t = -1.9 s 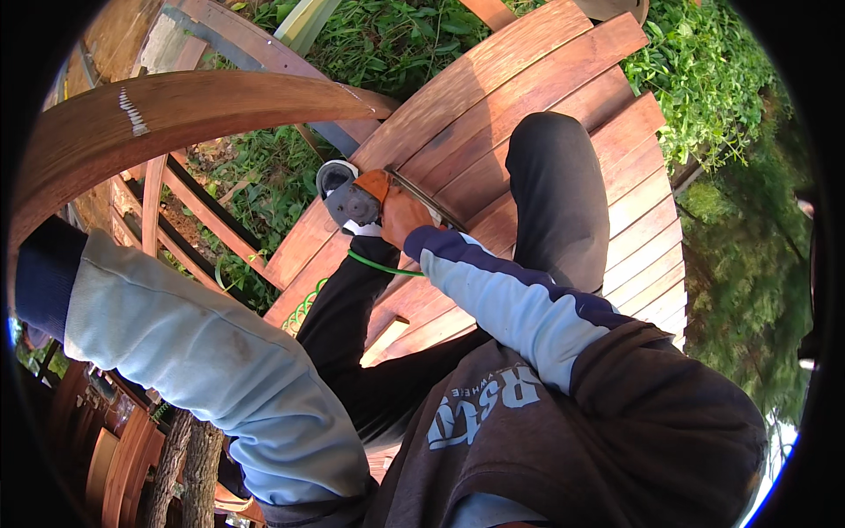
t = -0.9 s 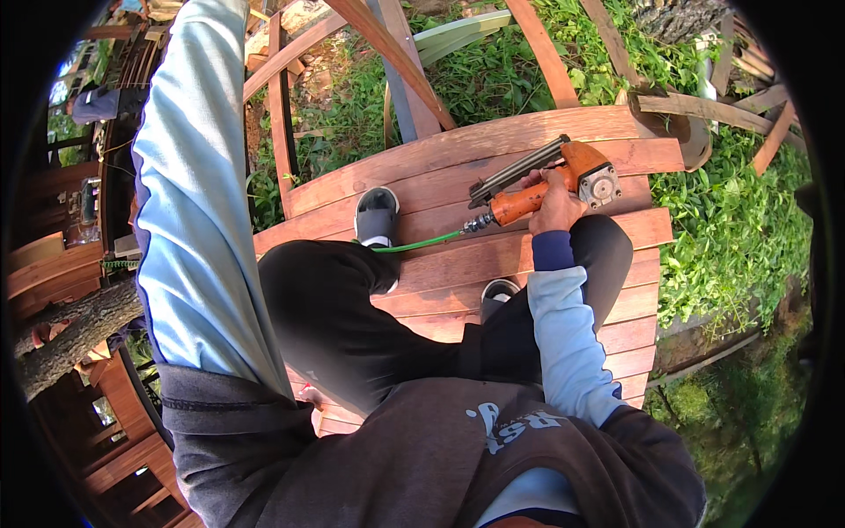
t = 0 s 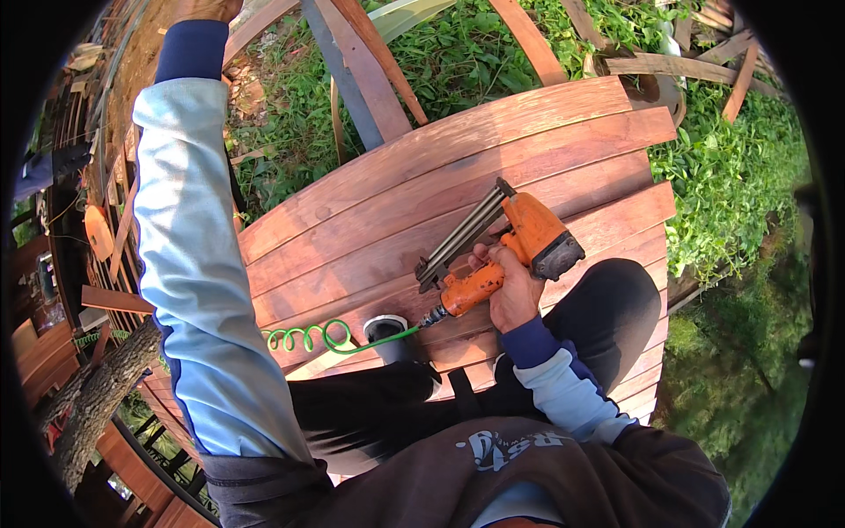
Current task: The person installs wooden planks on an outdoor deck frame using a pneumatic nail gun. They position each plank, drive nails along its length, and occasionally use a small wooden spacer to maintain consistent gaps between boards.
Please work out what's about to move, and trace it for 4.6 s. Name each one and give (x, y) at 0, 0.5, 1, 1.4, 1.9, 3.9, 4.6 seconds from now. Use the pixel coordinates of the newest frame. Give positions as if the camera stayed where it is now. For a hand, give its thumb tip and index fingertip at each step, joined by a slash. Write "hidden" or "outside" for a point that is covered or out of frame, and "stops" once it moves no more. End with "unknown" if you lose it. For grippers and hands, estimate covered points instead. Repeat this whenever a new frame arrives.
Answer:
orange pneumatic nail gun: (502, 251) (482, 257) (473, 252) (446, 253) (457, 250) stops
long reddish wooden plank: (370, 40) (343, 70) (324, 37) outside outside (707, 64) (503, 80)
right hand: (494, 249)/(502, 230) (479, 250)/(482, 235) (483, 246)/(486, 250) (475, 218)/(485, 211) outside unknown

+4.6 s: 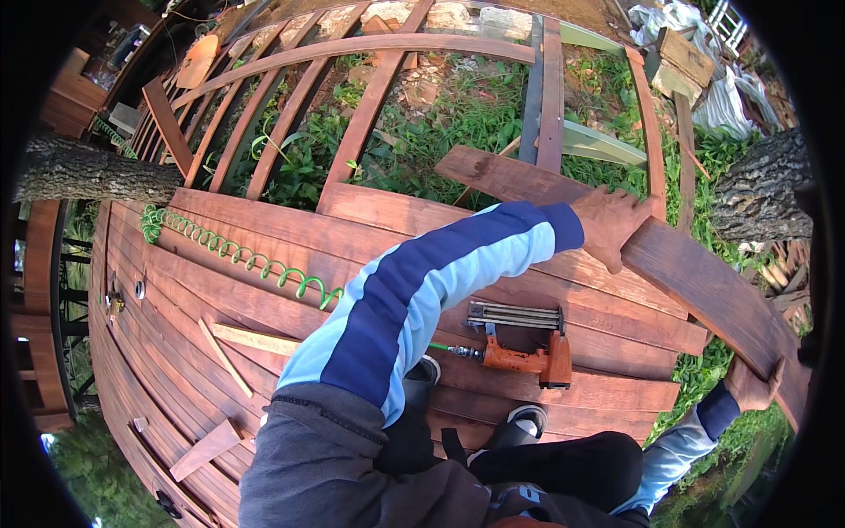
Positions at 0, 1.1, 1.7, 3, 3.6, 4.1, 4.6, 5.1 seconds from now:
long reddish wooden plank: (654, 251) (539, 159) (509, 142) (498, 141) stops
left hand: (614, 270)/(652, 207) (452, 161)/(470, 127) (470, 148)/(479, 116) (397, 273)/(390, 248) (399, 271)/(384, 240) (396, 268)/(383, 241) (398, 273)/(383, 238) (397, 275)/(384, 232)
right hand: (779, 356)/(780, 342) (593, 197)/(591, 200) (597, 338)/(592, 337) (570, 281)/(567, 275) (572, 275)/(567, 274) (574, 281)/(570, 279) stops

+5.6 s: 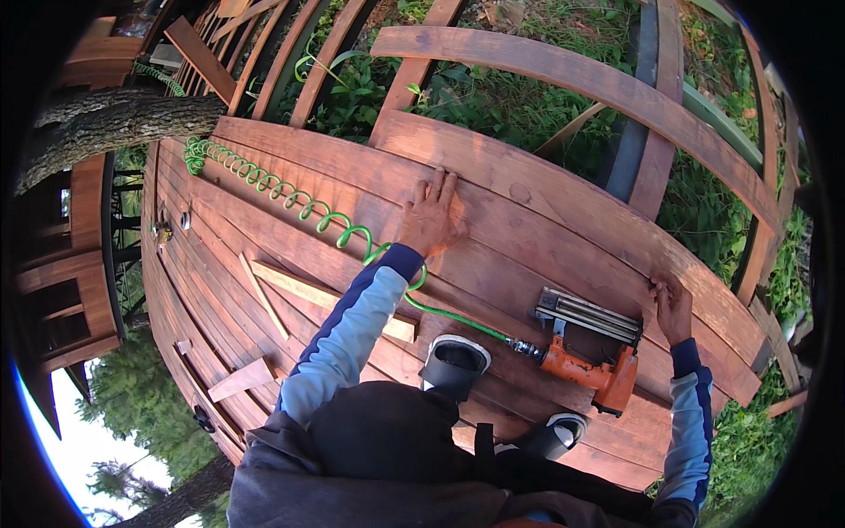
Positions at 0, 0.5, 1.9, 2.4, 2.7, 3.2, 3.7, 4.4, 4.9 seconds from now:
left hand: (460, 230)/(451, 174) (458, 230)/(450, 175) (487, 236)/(459, 187) (384, 445)/(394, 450) (371, 500)/(379, 496) outside outside (279, 513)/(292, 512) (238, 502)/(252, 500)
right hand: (659, 282)/(655, 275) (661, 280)/(658, 267) (661, 347)/(678, 322) outside outside outside outside (250, 510)/(264, 491) (242, 498)/(253, 472)

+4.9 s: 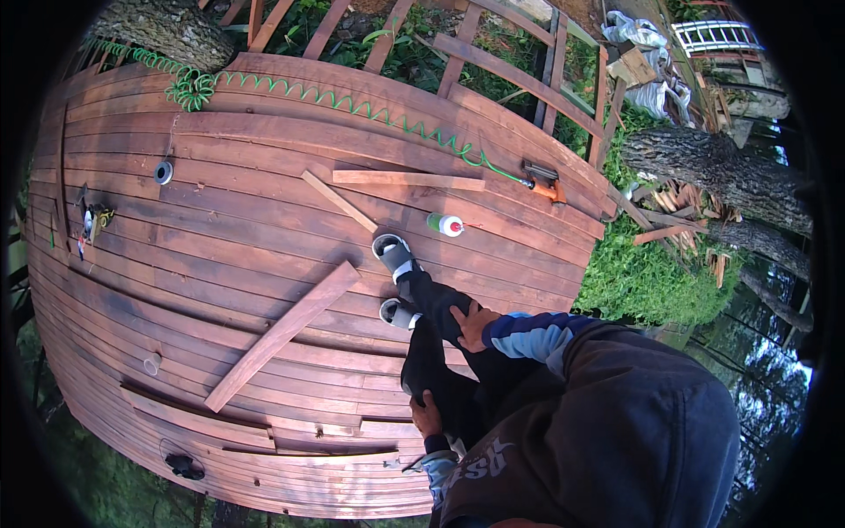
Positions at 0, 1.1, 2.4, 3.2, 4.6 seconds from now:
left hand: (427, 389)/(416, 396) (322, 329)/(307, 318) (217, 312)/(221, 320) (193, 250)/(187, 246) (81, 272)/(82, 267)
right hand: (461, 341)/(454, 308) (416, 315)/(415, 301) (331, 236)/(337, 224) (164, 245)/(167, 239) (72, 269)/(77, 265)

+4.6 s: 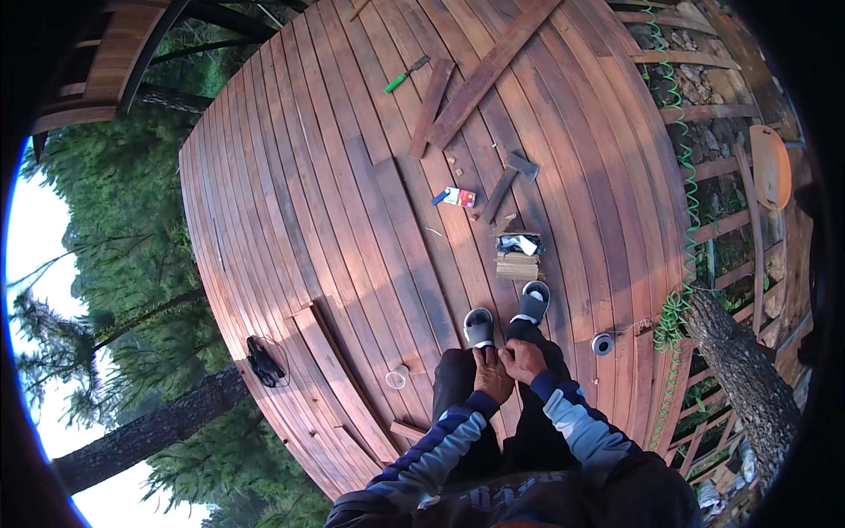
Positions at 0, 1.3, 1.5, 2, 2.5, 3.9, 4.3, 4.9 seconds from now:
green-handled chisel: (404, 77) (409, 81) (399, 109) (463, 181) (556, 393) (553, 516) (562, 524) (617, 525)
left hand: (511, 374)/(507, 352) (404, 102)/(394, 99) (390, 132)/(383, 131) (423, 203)/(418, 193) (546, 387)/(559, 367) (633, 449)/(633, 442) (627, 460)/(629, 451) (658, 447)/(658, 441)
right hand: (502, 350)/(508, 347) (455, 140)/(461, 117) (456, 142)/(460, 124) (467, 245)/(464, 249) (541, 381)/(528, 376) (538, 511)/(533, 508) (547, 519)/(543, 518) (603, 524)/(600, 523)

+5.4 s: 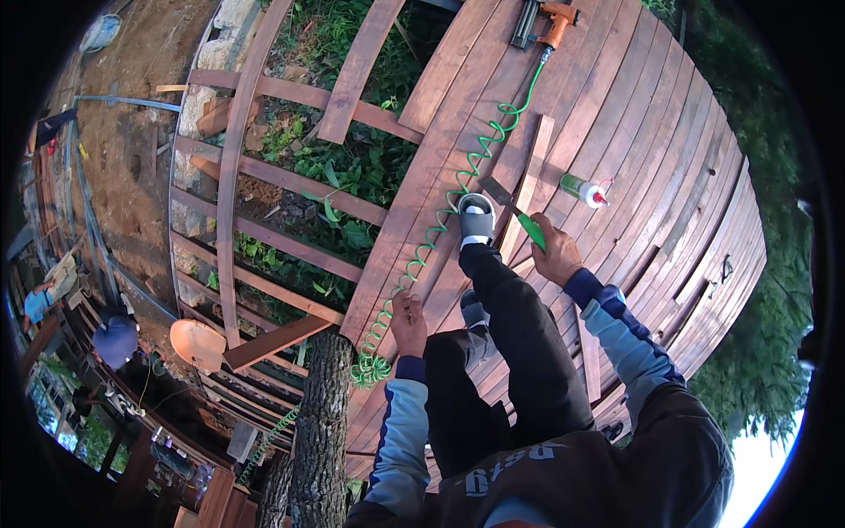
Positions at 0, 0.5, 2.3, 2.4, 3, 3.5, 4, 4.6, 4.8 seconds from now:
green-handled chisel: (519, 216) (474, 132) (441, 140) (431, 132) hidden hidden (445, 137) (452, 115) (448, 121)
left hand: (413, 298)/(409, 292) (388, 160)/(378, 155) (411, 131)/(400, 116) (412, 129)/(400, 113) (431, 152)/(421, 130) (443, 137)/(438, 129) (411, 125)/(403, 109) (421, 90)/(411, 103) (421, 90)/(412, 103)
right hand: (537, 246)/(535, 220) (490, 154)/(486, 136) (459, 160)/(456, 147) (451, 152)/(449, 143) (420, 139)/(425, 121) (422, 138)/(427, 127) (465, 150)/(461, 139) (472, 127)/(463, 116) (467, 131)/(460, 123)

